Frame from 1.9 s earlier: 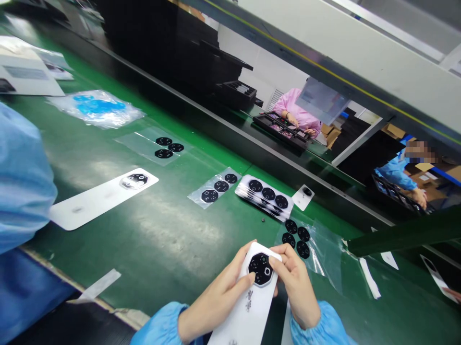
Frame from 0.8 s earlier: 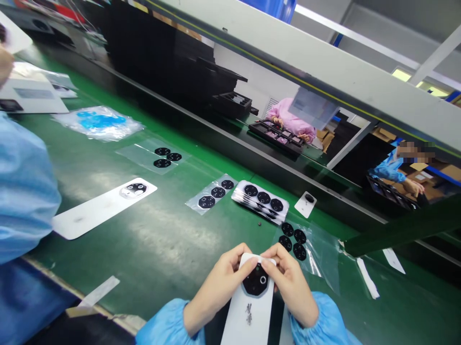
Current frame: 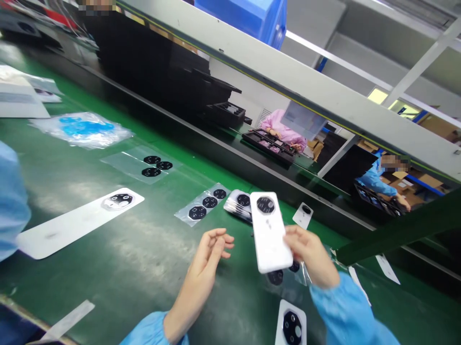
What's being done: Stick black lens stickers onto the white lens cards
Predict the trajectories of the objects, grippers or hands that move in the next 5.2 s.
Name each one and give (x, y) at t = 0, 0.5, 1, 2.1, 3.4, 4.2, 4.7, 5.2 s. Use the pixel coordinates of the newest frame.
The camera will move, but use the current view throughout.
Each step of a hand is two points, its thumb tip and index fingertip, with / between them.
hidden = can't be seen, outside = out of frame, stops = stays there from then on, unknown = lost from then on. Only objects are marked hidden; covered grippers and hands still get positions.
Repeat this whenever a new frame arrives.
white lens card: (270, 232) (253, 182) (266, 191) stops
white lens card: (290, 334) (290, 334) outside outside (230, 251) stops
left hand: (225, 238)/(227, 235) (237, 255)/(237, 251) (284, 343)/(289, 309) outside/(286, 313) (240, 260)/(239, 244) stops
right hand: (278, 233)/(279, 235) (263, 179)/(262, 180) (303, 258)/(300, 253) (293, 269)/(296, 255) (300, 275)/(294, 260) stops

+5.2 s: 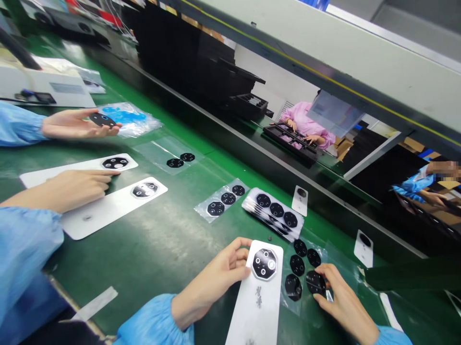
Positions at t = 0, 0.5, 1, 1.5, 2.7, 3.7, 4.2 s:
white lens card: (258, 295) (257, 295) (256, 295) (258, 296) (262, 302) (271, 314) (271, 314)
black lens sticker: (316, 283) (315, 282) (315, 282) (317, 282) (321, 274) (280, 279) (279, 278)
left hand: (261, 270)/(261, 249) (262, 269)/(260, 251) (260, 268)/(259, 249) (258, 273)/(260, 251) (264, 275)/(264, 255) (269, 291)/(274, 263) (269, 287)/(274, 261)
right hand: (322, 293)/(314, 276) (321, 293)/(313, 276) (322, 293)/(313, 276) (321, 292)/(315, 275) (326, 284)/(321, 264) (290, 294)/(278, 270) (290, 293)/(278, 269)

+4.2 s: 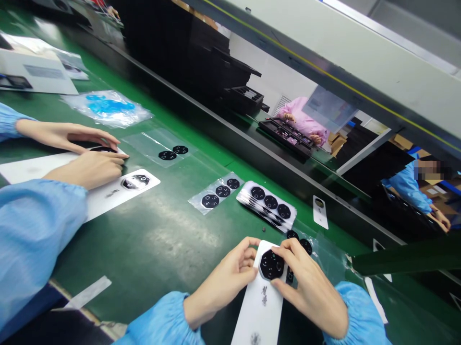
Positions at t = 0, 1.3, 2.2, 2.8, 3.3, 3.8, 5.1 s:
white lens card: (263, 296) (262, 295) (251, 300) (248, 301) (247, 305) (249, 302) (252, 307)
black lens sticker: (272, 265) (270, 264) (267, 266) (265, 272) (265, 274) (264, 270) (269, 273)
left hand: (262, 273)/(267, 250) (260, 274)/(266, 251) (258, 264)/(265, 247) (265, 263)/(266, 257) (266, 263)/(266, 259) (265, 258)/(264, 255) (279, 287)/(271, 257)
right hand: (281, 278)/(270, 256) (279, 277)/(269, 258) (273, 277)/(269, 264) (266, 285)/(269, 266) (258, 295)/(270, 268) (281, 263)/(273, 262) (274, 277)/(280, 279)

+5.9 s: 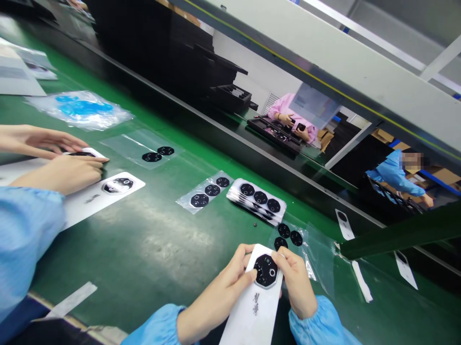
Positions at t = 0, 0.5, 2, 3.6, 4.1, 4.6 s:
white lens card: (255, 303) (252, 297) (244, 290) (284, 193) stops
black lens sticker: (265, 270) (262, 266) (253, 258) (310, 200) stops
left hand: (260, 268)/(260, 253) (257, 257)/(257, 251) (260, 270)/(255, 248) (262, 282)/(267, 289) outside outside
right hand: (272, 251)/(280, 269) (266, 245)/(273, 262) (257, 271)/(264, 244) (295, 193)/(295, 192) (241, 246)/(242, 234) (54, 166)/(80, 164)

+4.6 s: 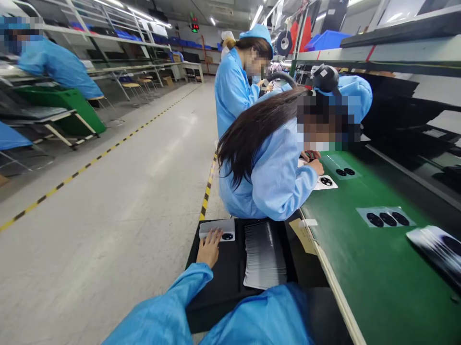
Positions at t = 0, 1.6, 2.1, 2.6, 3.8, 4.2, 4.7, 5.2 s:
small dark putty piece: (452, 290) (452, 290) (452, 290) (452, 290) (452, 290) (452, 290) (452, 290) (436, 279)
left hand: (227, 243)/(225, 235) (227, 243)/(226, 234) (229, 241)/(229, 234) outside/(381, 321) outside outside outside outside

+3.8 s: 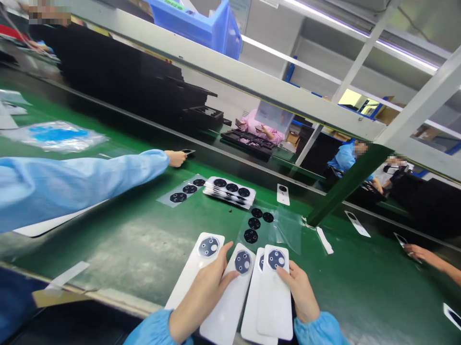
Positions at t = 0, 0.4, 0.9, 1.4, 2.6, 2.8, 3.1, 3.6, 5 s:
white lens card: (230, 295) (230, 286) stops
white lens card: (254, 302) (258, 300) (266, 293) (266, 290) (264, 294) stops
white lens card: (275, 292) (279, 297) (299, 306) (301, 310) stops
small dark putty piece: (230, 211) (230, 211) (230, 211) (224, 213) (300, 283) (297, 286) (304, 276) (298, 281) (296, 279)
left hand: (232, 267)/(234, 245) (238, 309)/(250, 289) (250, 325)/(272, 301) (258, 317)/(268, 302) (304, 317)/(302, 306) (302, 312)/(300, 303) (302, 315)/(302, 304) (302, 313)/(301, 303) (306, 317)/(303, 303)
right hand: (276, 266)/(273, 263) (283, 272)/(285, 276) (306, 281)/(312, 264) (218, 210)/(219, 209) (308, 280)/(304, 283) (305, 279)/(300, 282) (307, 270)/(307, 276) (303, 276)/(300, 281) (302, 271)/(301, 279)

